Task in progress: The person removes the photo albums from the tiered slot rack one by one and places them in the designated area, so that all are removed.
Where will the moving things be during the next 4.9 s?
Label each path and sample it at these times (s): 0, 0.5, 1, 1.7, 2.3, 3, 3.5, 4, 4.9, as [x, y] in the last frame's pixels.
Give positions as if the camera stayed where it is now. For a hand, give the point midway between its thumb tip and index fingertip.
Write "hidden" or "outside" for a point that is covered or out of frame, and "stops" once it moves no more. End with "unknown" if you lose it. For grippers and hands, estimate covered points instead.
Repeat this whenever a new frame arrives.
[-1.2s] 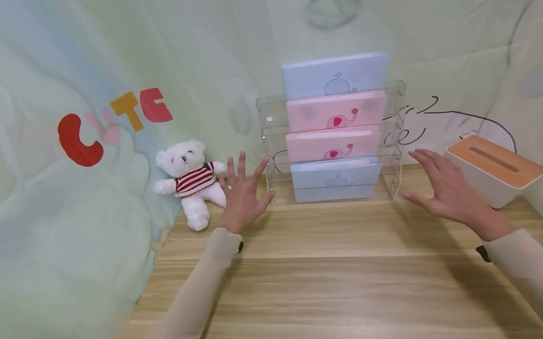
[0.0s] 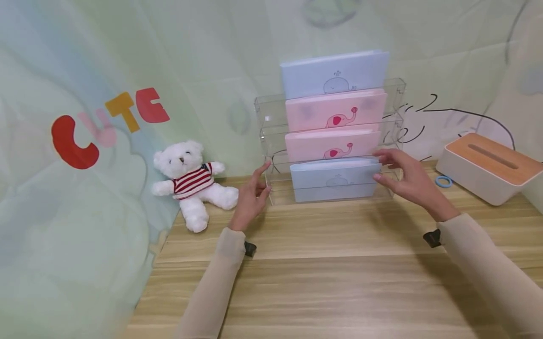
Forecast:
blue whale photo album: [335, 180] [335, 180] [335, 180] [338, 165] [338, 171] [334, 202] [327, 219] [323, 218] [323, 223]
right hand: [361, 165] [349, 168] [347, 167] [355, 150] [357, 154] [349, 176] [335, 189] [329, 193] [343, 196]

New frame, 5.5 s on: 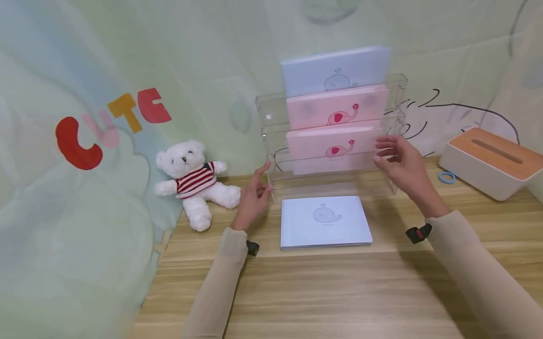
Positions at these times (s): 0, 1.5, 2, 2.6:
pink elephant photo album: [334, 150] [334, 150] [336, 148] [355, 129]
right hand: [363, 149] [347, 136] [351, 131] [376, 109]

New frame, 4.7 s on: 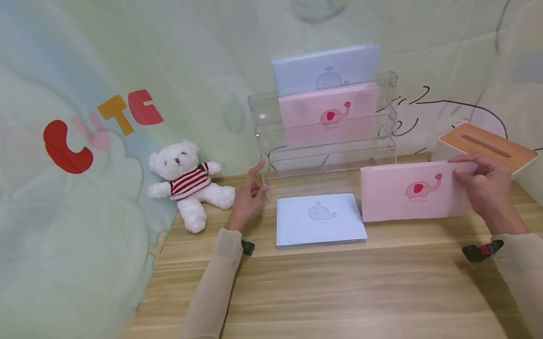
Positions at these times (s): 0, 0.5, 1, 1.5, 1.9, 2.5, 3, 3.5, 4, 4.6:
pink elephant photo album: [416, 191] [415, 204] [410, 209] stops
right hand: [439, 163] [425, 173] [418, 182] [412, 176] [401, 172] [392, 166] [384, 148] [374, 121] [357, 101] [350, 91]

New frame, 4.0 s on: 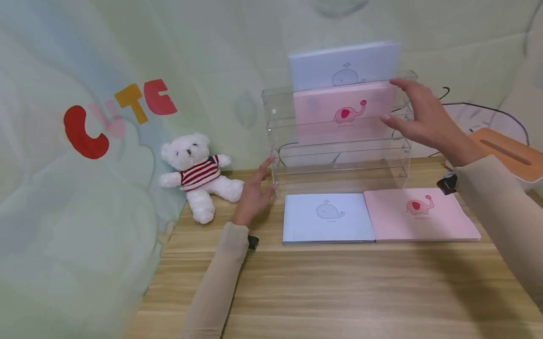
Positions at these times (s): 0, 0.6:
right hand: [374, 99] [367, 89]

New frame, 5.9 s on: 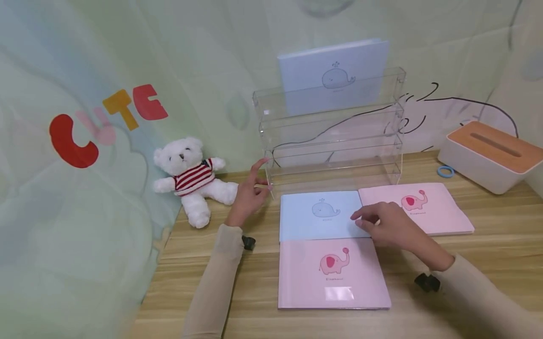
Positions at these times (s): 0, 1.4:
right hand: [343, 221] [378, 83]

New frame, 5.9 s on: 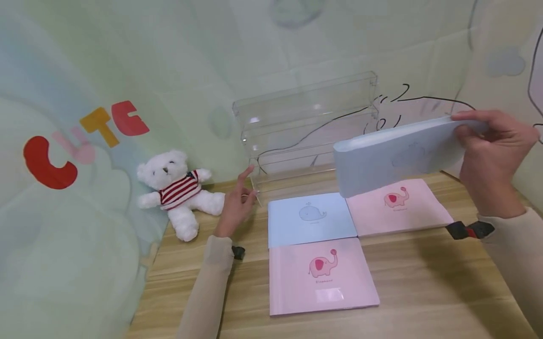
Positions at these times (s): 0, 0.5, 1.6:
blue whale photo album: hidden [423, 196] [433, 253]

